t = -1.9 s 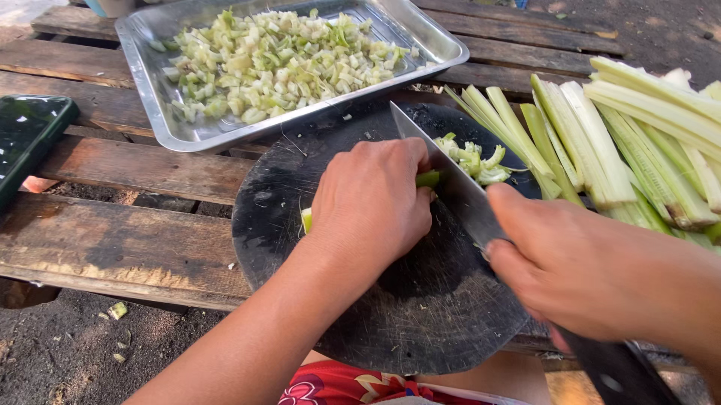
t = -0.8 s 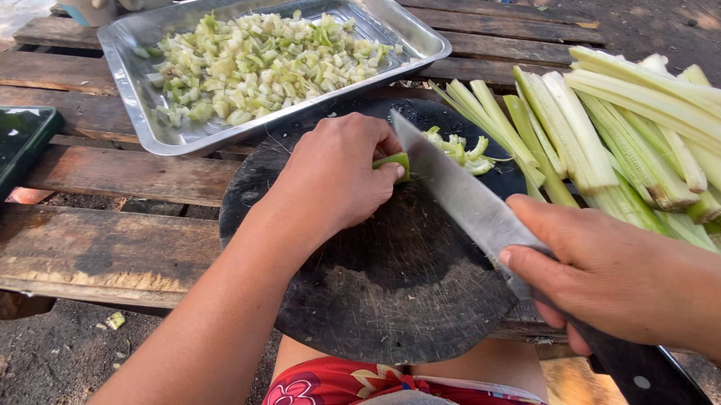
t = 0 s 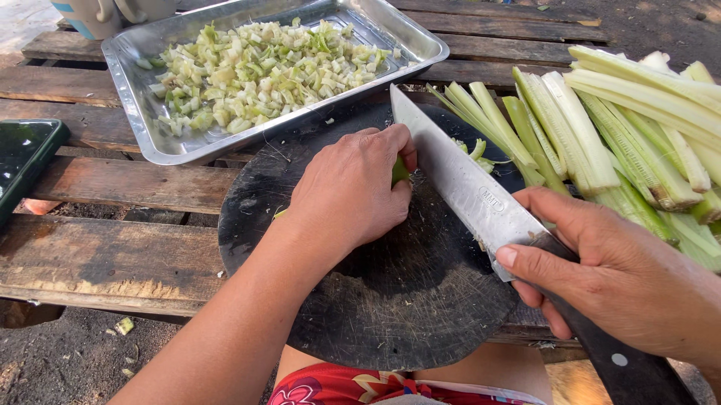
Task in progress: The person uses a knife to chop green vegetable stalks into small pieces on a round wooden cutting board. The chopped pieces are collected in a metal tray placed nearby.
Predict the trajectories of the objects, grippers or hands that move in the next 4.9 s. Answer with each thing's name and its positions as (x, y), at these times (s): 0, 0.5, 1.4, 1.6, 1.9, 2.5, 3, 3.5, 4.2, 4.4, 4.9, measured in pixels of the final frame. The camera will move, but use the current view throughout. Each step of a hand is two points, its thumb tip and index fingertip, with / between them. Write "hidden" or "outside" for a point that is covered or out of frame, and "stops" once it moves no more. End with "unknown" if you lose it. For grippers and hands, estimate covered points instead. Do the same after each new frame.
large black-handled knife: (516, 236) (519, 258) (527, 229) (526, 244) (538, 253) (497, 229) (479, 211) (469, 215) (475, 230) (483, 237) (521, 241)
left hand: (400, 185)/(405, 165) (383, 197)/(389, 156) (398, 181)/(406, 156) (396, 184)/(410, 155) (395, 186)/(403, 159) (391, 183)/(398, 163) (396, 180)/(386, 144) (404, 179)/(397, 171) (397, 179)/(384, 166) (396, 185)/(394, 174) (398, 183)/(404, 165)
right hand: (489, 248)/(506, 244) (509, 303)/(495, 244) (539, 270)/(533, 192) (540, 281)/(529, 206) (556, 288)/(518, 200) (511, 253)/(487, 176) (478, 237)/(466, 159) (479, 246)/(463, 167) (478, 262)/(453, 173) (490, 271)/(464, 182) (535, 277)/(512, 196)

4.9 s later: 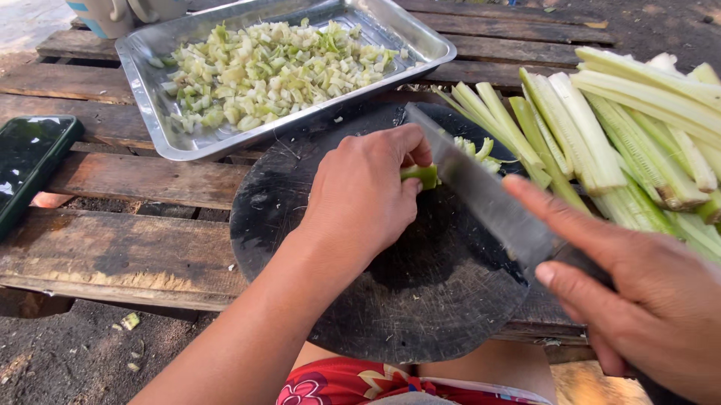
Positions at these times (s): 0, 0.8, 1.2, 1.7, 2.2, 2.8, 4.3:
large black-handled knife: (532, 242) (509, 233) (526, 250) (487, 219) (480, 223) (526, 248) (473, 210)
left hand: (411, 182)/(417, 164) (414, 181)/(419, 161) (404, 183)/(398, 168) (416, 185)/(407, 173) stops
right hand: (545, 278)/(523, 197) (513, 259)/(498, 176) (536, 280)/(505, 194) (507, 254)/(484, 173) (496, 260)/(476, 181) (542, 280)/(512, 194) (488, 241)/(473, 163)

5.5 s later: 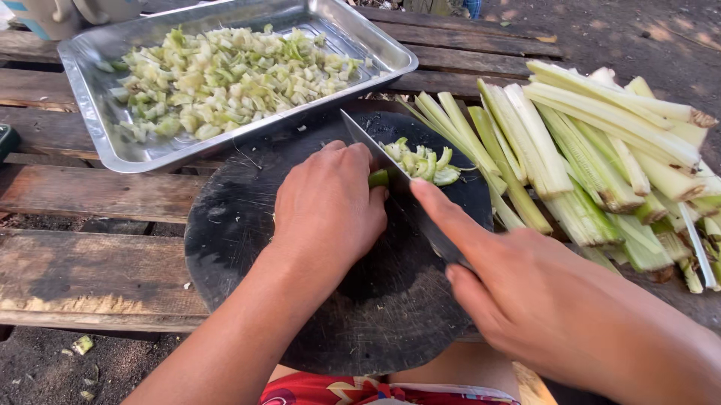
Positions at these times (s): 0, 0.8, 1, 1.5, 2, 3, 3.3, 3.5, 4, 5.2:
large black-handled knife: (448, 245) (497, 253) (499, 256) (453, 225) (472, 247) (467, 274) (456, 244) (479, 246) (497, 243) (480, 266)
short green stalk piece: (379, 178) (384, 183) (384, 182) (388, 186) (390, 191) (361, 182) (360, 195) (372, 184) (384, 183) (381, 188)
left hand: (376, 188)/(363, 176) (376, 190)/(382, 172) (376, 190)/(383, 170) (377, 187)/(387, 169) (376, 188)/(387, 180) (363, 189)/(359, 169) (361, 203)/(356, 184) (370, 190)/(372, 171) (373, 189)/(377, 177) (364, 184)/(373, 175)
right hand: (461, 282)/(436, 187) (505, 282)/(488, 196) (510, 290)/(494, 201) (452, 255)/(439, 165) (470, 276)/(456, 184) (477, 309)/(452, 212) (468, 278)/(447, 191) (471, 271)/(458, 188) (494, 270)/(470, 183) (487, 293)/(464, 201)

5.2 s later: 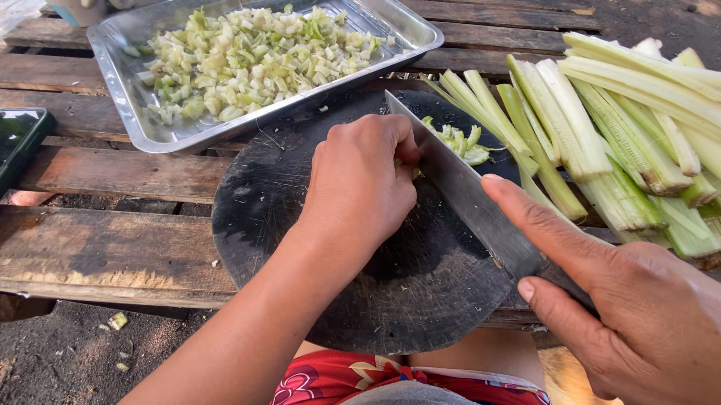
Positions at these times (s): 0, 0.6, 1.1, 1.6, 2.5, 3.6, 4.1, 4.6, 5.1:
large black-handled knife: (520, 254) (503, 248) (519, 221) (546, 247) (504, 241) (534, 196) (520, 241) (522, 250) (464, 207)
left hand: (398, 167)/(407, 158) (407, 161)/(405, 148) (392, 186)/(404, 167) (400, 178)/(413, 162) (404, 175)/(415, 155) (406, 186)/(411, 169) (404, 182)/(412, 168) (404, 177)/(411, 166) (408, 173)/(413, 161)
right hand: (528, 283)/(504, 186) (511, 279)/(487, 181) (523, 253)/(504, 167) (565, 280)/(536, 190) (512, 274)/(493, 180) (542, 233)/(525, 146) (531, 271)/(509, 179) (530, 278)/(508, 186) (474, 237)/(455, 154)

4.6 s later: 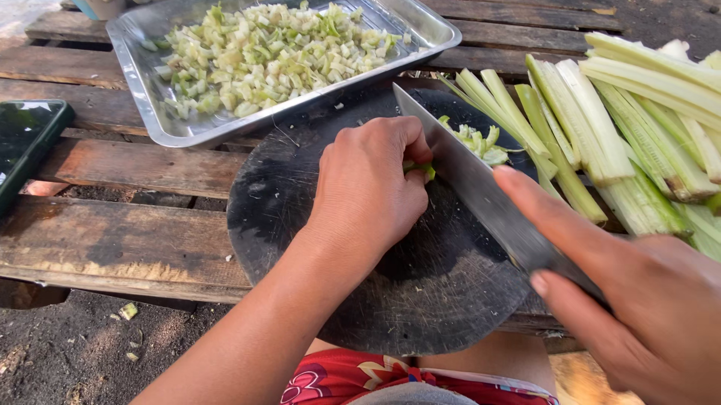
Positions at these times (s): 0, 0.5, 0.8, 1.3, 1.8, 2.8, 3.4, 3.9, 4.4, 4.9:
large black-handled knife: (532, 247) (472, 204) (538, 270) (554, 231) (541, 242) (496, 204) (485, 201) (527, 253) (531, 245) (622, 205)
short green stalk piece: (418, 169) (415, 166) (389, 158) (407, 165) (417, 164) (420, 161) (425, 160) (406, 138) outside (411, 195)
left hand: (411, 174)/(418, 163) (414, 169)/(420, 157) (396, 162)/(386, 146) (409, 177)/(415, 150) (423, 176)/(427, 151) (426, 168)/(428, 151) (432, 172)/(431, 149) (423, 138)/(410, 128) outside (419, 201)/(421, 176)
right hand: (539, 277)/(517, 182) (482, 234)/(463, 150) (549, 300)/(533, 214) (552, 259)/(551, 180) (548, 274)/(529, 193) (510, 237)/(495, 152) (503, 234)/(484, 149) (538, 289)/(520, 195) (535, 276)/(519, 189) (621, 225)/(634, 161)

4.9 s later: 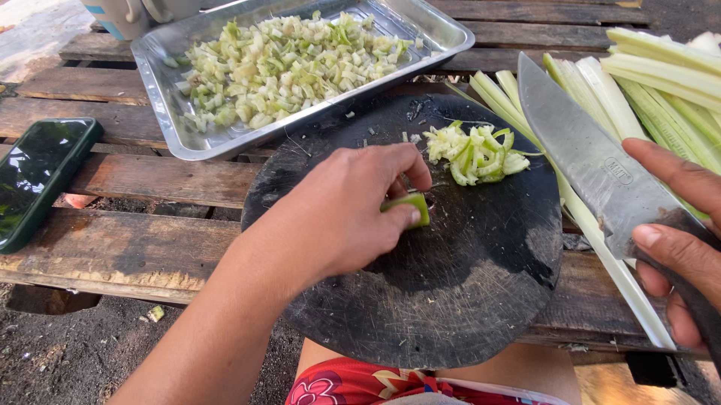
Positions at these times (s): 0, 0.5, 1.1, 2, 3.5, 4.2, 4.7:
large black-handled knife: (640, 214) (633, 218) (562, 246) (564, 146) (564, 214) (531, 221) (547, 225)
short green stalk piece: (407, 208) (352, 146) (332, 164) (323, 175) (363, 145) (353, 111) (420, 162)
left hand: (414, 215)/(417, 188) (346, 132)/(361, 124) (483, 198)/(501, 121) (363, 144)/(334, 116) (362, 162)/(360, 132) (348, 119)/(354, 90) (419, 175)/(426, 147)
right hand: (639, 235)/(653, 167) (642, 237)/(650, 181) (559, 254)/(556, 194) (577, 150)/(572, 96) (568, 226)/(568, 166) (532, 237)/(512, 173) (554, 236)/(540, 172)

